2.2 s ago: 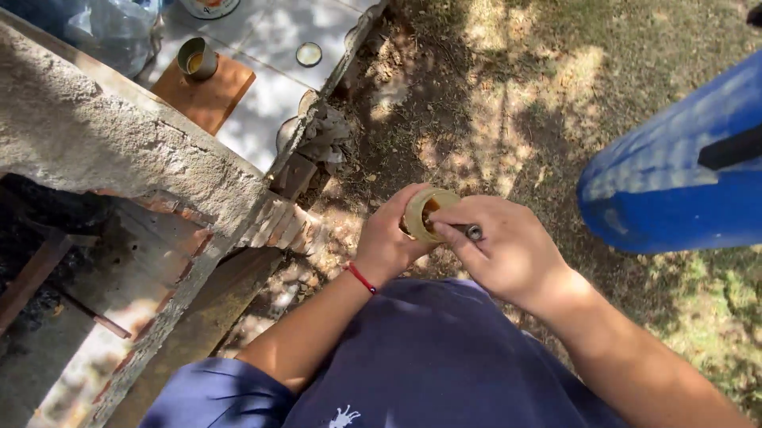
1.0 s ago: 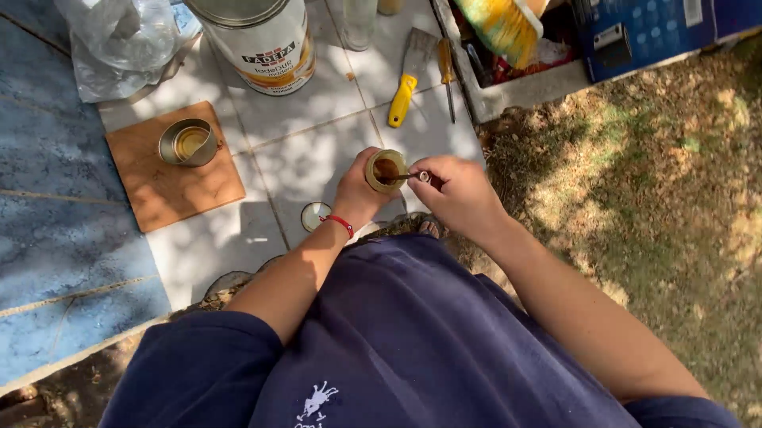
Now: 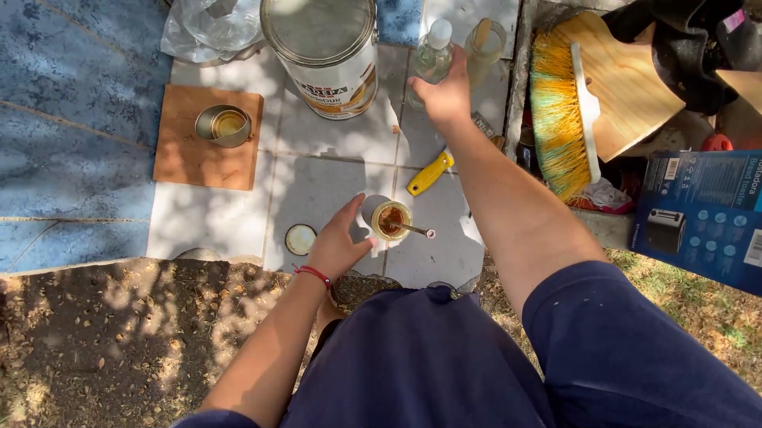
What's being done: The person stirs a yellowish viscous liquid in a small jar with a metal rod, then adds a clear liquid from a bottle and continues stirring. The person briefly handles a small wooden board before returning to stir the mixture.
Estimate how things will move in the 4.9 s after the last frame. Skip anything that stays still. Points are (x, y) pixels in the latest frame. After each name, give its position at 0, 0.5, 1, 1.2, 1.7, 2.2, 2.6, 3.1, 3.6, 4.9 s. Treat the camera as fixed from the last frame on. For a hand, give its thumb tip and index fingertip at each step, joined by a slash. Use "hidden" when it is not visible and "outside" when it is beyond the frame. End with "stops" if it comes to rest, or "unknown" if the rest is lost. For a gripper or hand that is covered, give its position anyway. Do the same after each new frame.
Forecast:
clear plastic bottle: (431, 62) (515, 271) (404, 324) (398, 322) (402, 289) (410, 283) (410, 285) (420, 274) (425, 274) (426, 272)
white bottle cap: (439, 32) (485, 301) (340, 353) (350, 339) (367, 309) (376, 279) (370, 253) (329, 213) (318, 214) (316, 220)
left hand: (373, 243)/(362, 196) (332, 346)/(338, 289) (388, 329)/(351, 314) (382, 313)/(347, 309) (364, 321)/(380, 275) (387, 267)/(351, 271) (380, 265)/(386, 243) (337, 223)/(332, 231) (332, 234)/(324, 242) (340, 249)/(330, 248)
right hand: (413, 77)/(448, 43) (471, 300)/(507, 232) (385, 352)/(399, 304) (381, 341)/(401, 299) (385, 304)/(417, 273) (391, 294)/(423, 269) (393, 296)/(423, 267) (401, 284)/(436, 258) (403, 281)/(438, 256) (404, 277)/(438, 253)

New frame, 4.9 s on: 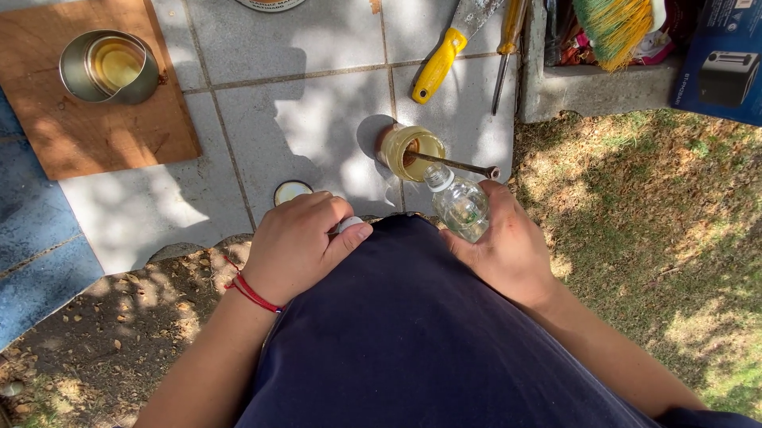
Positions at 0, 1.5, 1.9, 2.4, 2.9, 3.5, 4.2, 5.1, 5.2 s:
small yellowish glass jar: (411, 151) (411, 151) (411, 151) (411, 151) (410, 149) (410, 147) (387, 237) (395, 283) (399, 281)
metal rod: (452, 164) (452, 164) (452, 164) (452, 164) (452, 164) (452, 164) (442, 257) (431, 339) (450, 323)
clear plastic bottle: (460, 204) (461, 230) (436, 259) (393, 290) (330, 314) outside (438, 22) hidden hidden
white bottle cap: (349, 225) (377, 228) (400, 270) (356, 334) hidden hidden hidden hidden hidden
left hand: (367, 226)/(347, 220) (383, 243)/(381, 207) (410, 287)/(396, 257) (371, 391)/(364, 360) outside (423, 173)/(405, 124) (403, 225)/(372, 196) (400, 283)/(397, 245) (402, 279)/(399, 242)
right hand: (449, 229)/(481, 187) (436, 247)/(468, 198) (419, 262)/(443, 222) (380, 291)/(400, 233) (339, 309)/(256, 195) outside (461, 337)/(454, 283) outside/(404, 411) (422, 424)/(422, 407)

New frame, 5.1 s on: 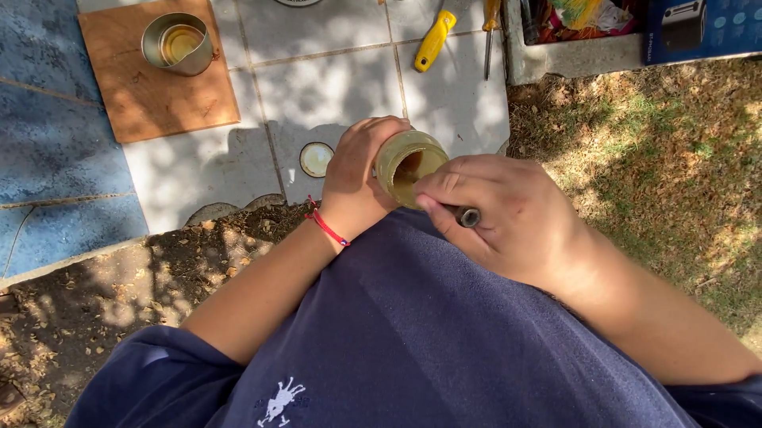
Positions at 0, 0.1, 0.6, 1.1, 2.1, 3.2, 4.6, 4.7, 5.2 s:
small yellowish glass jar: (411, 168) (414, 170) (422, 173) (433, 178) (440, 197) (447, 209) (449, 199) stops
metal rod: (446, 204) (462, 185) (457, 200) (464, 212) (469, 238) (495, 237) (486, 212) (464, 244) (464, 239)
left hand: (415, 173)/(410, 132) (417, 174)/(411, 132) (433, 189)/(419, 139) (445, 196)/(430, 150) (450, 211)/(445, 164) (457, 209)/(453, 182) (456, 211)/(451, 167) (452, 203)/(448, 175) (447, 215)/(445, 167)
right hand: (426, 202)/(424, 196) (439, 198)/(438, 190) (437, 201)/(435, 193) (457, 208)/(452, 203) (475, 242)/(470, 231) (504, 253)/(499, 236) (485, 223)/(485, 217) (469, 243)/(469, 232) (473, 244)/(469, 236)

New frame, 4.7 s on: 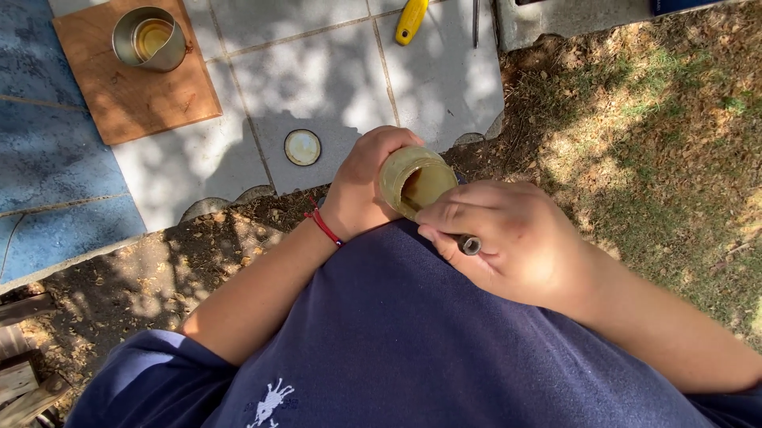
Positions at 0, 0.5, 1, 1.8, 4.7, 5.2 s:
metal rod: (442, 227) (439, 223) (441, 212) (415, 211) hidden hidden
left hand: (431, 184)/(424, 154) (427, 196)/(419, 146) (420, 198)/(415, 153) (411, 194)/(398, 141) unknown
right hand: (430, 228)/(432, 217) (434, 229)/(432, 221) (428, 226)/(427, 217) (404, 216)/(403, 207) unknown

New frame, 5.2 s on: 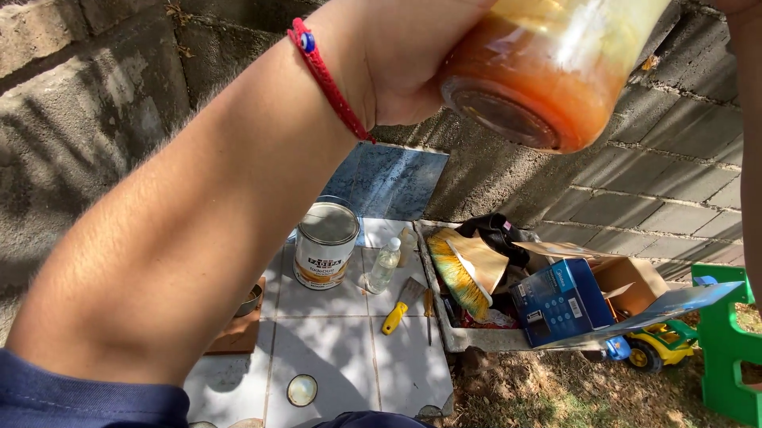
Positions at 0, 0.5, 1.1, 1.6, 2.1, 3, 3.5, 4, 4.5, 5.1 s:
small yellowish glass jar: (550, 62) (482, 296) (407, 337) (411, 326) (409, 330) outside outside outside outside outside
metal rod: hidden (534, 270) (463, 392) (474, 390) (474, 395) outside (453, 412) (434, 403) (430, 411) (420, 381)
left hand: (642, 6)/(635, 31) (468, 342)/(466, 243) (413, 306)/(406, 289) (417, 292)/(418, 278) (413, 293)/(416, 283) outside/(408, 408) outside/(411, 409) outside outside outside

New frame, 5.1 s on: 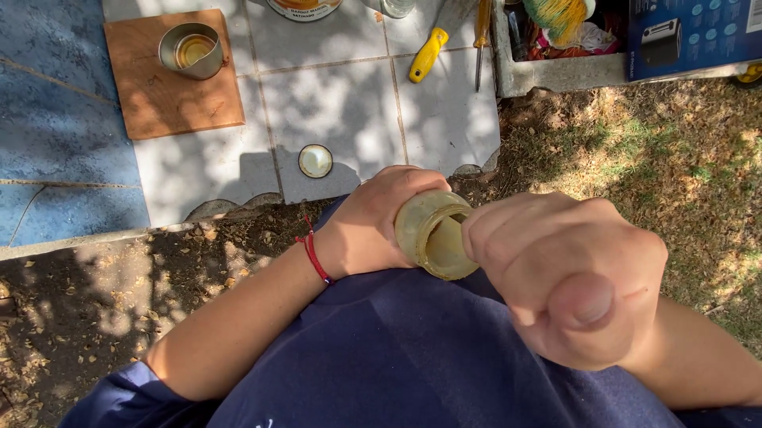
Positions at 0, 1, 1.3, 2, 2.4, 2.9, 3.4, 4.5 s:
small yellowish glass jar: (437, 233) (432, 211) (428, 202) (409, 127) (385, 126) stops
metal rod: (464, 221) (439, 212) (425, 198) (433, 123) (407, 123) (396, 105) (390, 103) (398, 130)
left hand: (443, 256)/(441, 219) (438, 240)/(440, 198) (434, 232)/(438, 174) (417, 143)/(414, 108) (396, 143)/(384, 107) (395, 138)/(382, 115) (389, 140)/(379, 117) (386, 144)/(382, 109)
right hand: (588, 293)/(533, 321) (489, 245)/(496, 308) (479, 221)/(485, 286) (431, 127)/(434, 100) (399, 124)/(395, 125) (396, 105)/(405, 117) (387, 100)/(391, 109) (394, 129)/(389, 133)

